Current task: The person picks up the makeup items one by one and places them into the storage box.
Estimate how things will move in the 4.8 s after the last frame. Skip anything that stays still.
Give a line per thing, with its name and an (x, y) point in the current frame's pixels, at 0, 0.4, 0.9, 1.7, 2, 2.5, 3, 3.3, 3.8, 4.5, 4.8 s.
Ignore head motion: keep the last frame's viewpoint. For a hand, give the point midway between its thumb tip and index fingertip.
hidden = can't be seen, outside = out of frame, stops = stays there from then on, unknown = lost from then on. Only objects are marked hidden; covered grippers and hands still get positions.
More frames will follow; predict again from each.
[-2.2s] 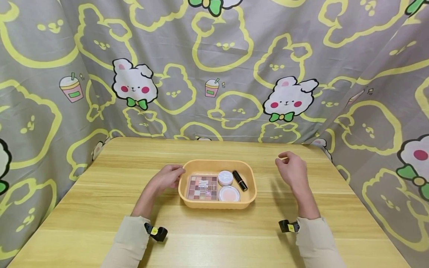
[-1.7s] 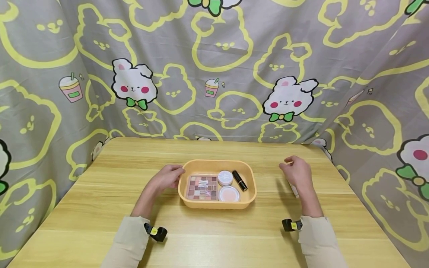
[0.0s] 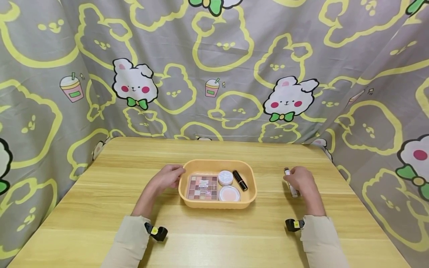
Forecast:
white makeup stick with dark tip: (291, 183) (289, 183) (286, 182) (285, 182) (284, 182) (284, 182) (285, 182) (284, 178) (282, 175) (278, 171) (276, 170)
right hand: (291, 177) (290, 178) (289, 179) (286, 184) (286, 185) (287, 186) (287, 185) (287, 182) (284, 177) (281, 172) (279, 170)

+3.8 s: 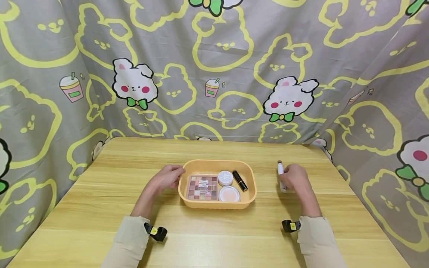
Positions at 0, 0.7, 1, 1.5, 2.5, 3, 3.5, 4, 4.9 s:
white makeup stick with dark tip: (282, 176) (278, 171) (276, 171) (272, 170) (255, 172) (249, 175) (244, 178) (241, 180) (239, 182)
right hand: (284, 177) (281, 172) (279, 171) (274, 170) (256, 172) (249, 175) (244, 179) (242, 182) (241, 185)

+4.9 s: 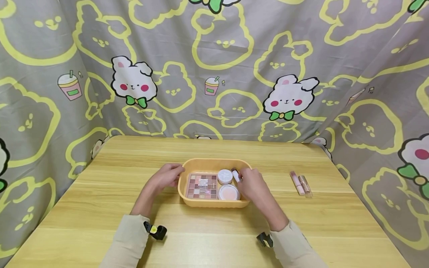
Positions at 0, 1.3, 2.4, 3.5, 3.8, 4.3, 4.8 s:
right hand: (241, 184) (241, 188) (240, 189) (244, 192) (243, 191) (241, 193) (239, 187)

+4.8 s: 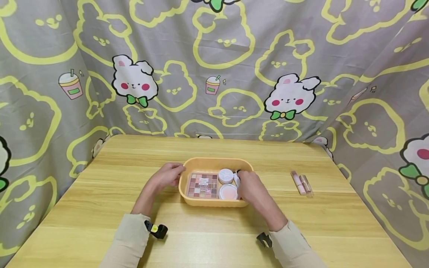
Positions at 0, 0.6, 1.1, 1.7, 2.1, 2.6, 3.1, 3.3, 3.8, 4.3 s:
right hand: (240, 187) (239, 176) (246, 168) (258, 161) (265, 159) (276, 157) (283, 160) (286, 161) (291, 166) (295, 171)

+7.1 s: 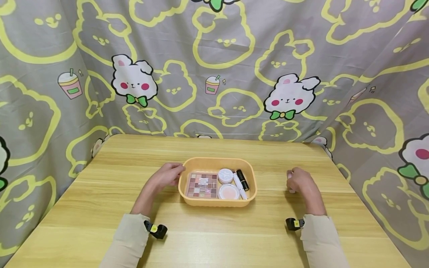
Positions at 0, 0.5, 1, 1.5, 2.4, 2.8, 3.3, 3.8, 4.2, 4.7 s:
right hand: (293, 175) (292, 176) (289, 175) (291, 182) (291, 185) (291, 184) (292, 181) (291, 178) (289, 177) (286, 175)

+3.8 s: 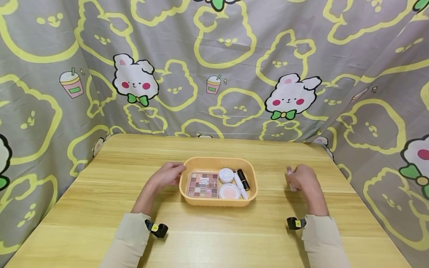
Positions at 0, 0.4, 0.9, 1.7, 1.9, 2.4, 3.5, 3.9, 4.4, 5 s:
pink lip gloss tube: (291, 179) (290, 178) (288, 177) (284, 174) (283, 173) (282, 172) (276, 169) (269, 169) (266, 166) (257, 167)
right hand: (292, 178) (290, 177) (287, 175) (284, 169) (284, 168) (281, 168) (275, 165) (268, 165) (266, 164) (259, 167)

